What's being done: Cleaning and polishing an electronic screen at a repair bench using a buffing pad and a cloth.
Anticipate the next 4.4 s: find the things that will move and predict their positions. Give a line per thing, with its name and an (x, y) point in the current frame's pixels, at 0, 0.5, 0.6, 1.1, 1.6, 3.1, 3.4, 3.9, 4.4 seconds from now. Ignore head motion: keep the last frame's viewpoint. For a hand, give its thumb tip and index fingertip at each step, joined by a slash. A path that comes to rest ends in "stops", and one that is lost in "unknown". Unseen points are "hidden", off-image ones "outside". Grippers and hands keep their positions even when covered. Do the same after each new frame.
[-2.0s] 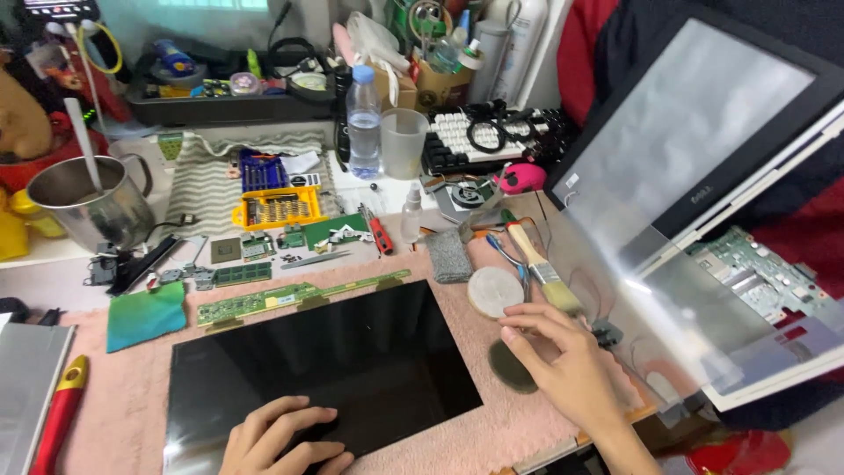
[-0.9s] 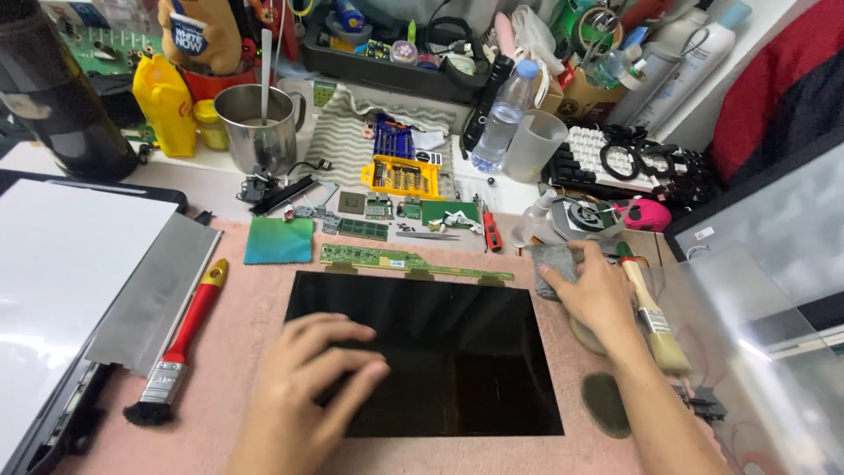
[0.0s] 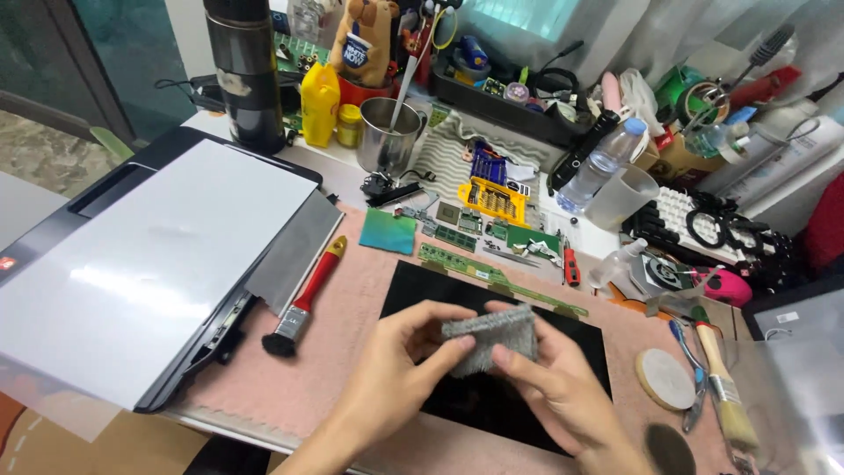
folded gray cloth: (493, 338) (476, 316) (475, 295) (410, 282) (404, 299) (408, 307) (406, 303) (406, 300) (402, 312)
left hand: (472, 342)/(478, 319) (421, 327)/(431, 309) (385, 340)/(394, 323) (346, 389)/(357, 368) (348, 386)/(357, 357) (353, 394)/(362, 340) (353, 394)/(363, 336) (354, 396)/(365, 337) (354, 393)/(374, 318)
right hand: (494, 352)/(488, 308) (452, 319)/(459, 320) (454, 301)/(459, 305) (436, 304)/(399, 258) (432, 323)/(391, 271) (437, 330)/(397, 290) (441, 323)/(399, 283) (439, 315)/(394, 278) (435, 326)/(389, 291)

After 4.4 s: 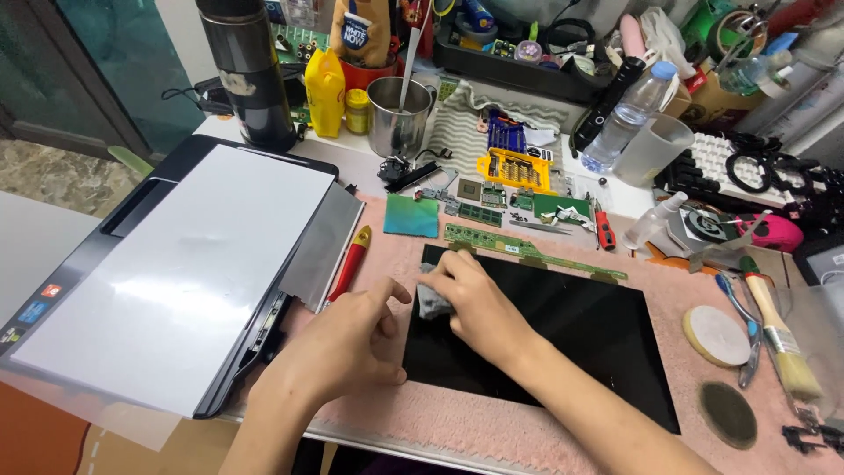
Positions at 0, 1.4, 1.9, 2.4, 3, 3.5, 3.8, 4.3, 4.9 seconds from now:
folded gray cloth: (434, 297) (434, 343) (431, 360) (435, 269) (419, 380) (448, 336) (461, 258) (454, 289) (449, 419)
left hand: (397, 384)/(407, 308) (399, 383)/(410, 300) (394, 382)/(411, 303) (397, 384)/(412, 296) (386, 353)/(423, 293) (412, 405)/(418, 299) (411, 378)/(424, 297) stops
right hand: (469, 308)/(418, 278) (474, 347)/(421, 327) (454, 357)/(417, 344) (464, 276)/(425, 248) (450, 387)/(408, 365) (473, 344)/(422, 331) (496, 271)/(447, 236) (492, 309)/(442, 266) (499, 450)/(432, 382)

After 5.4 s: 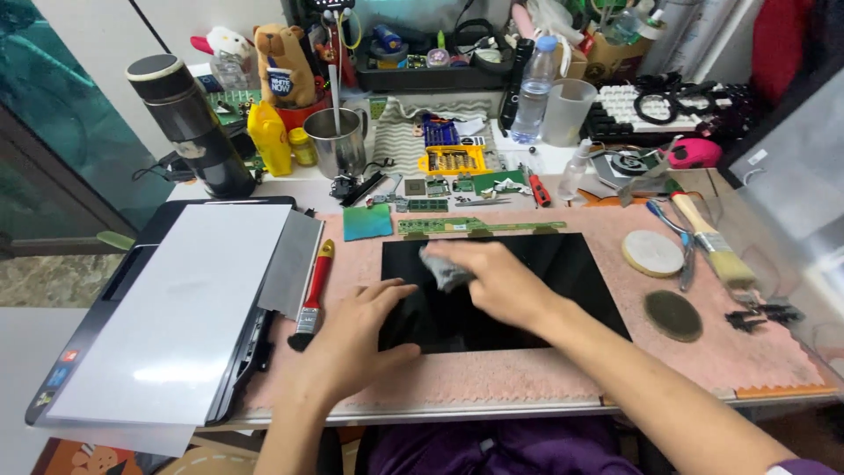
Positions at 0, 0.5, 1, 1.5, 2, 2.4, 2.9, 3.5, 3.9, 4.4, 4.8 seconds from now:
folded gray cloth: (446, 268) (441, 266) (458, 327) (489, 378) (476, 252) (491, 317) (528, 311) (514, 276) (561, 374) (540, 253) (581, 363)
left hand: (414, 351)/(415, 285) (421, 349)/(423, 294) (422, 349)/(423, 294) (430, 349)/(432, 312) (466, 347)/(462, 326) (465, 351)/(457, 311) (477, 357)/(459, 307) (480, 348)/(465, 304) (479, 349)/(470, 299) (522, 352)/(518, 323) (520, 352)/(514, 308)
right hand: (486, 281)/(425, 250) (479, 274)/(426, 246) (501, 343)/(438, 307) (536, 384)/(459, 359) (509, 264)/(459, 236) (535, 330)/(471, 293) (574, 329)/(506, 294) (555, 295)/(496, 258) (616, 399)/(530, 354) (578, 265)/(520, 234) (632, 390)/(550, 338)

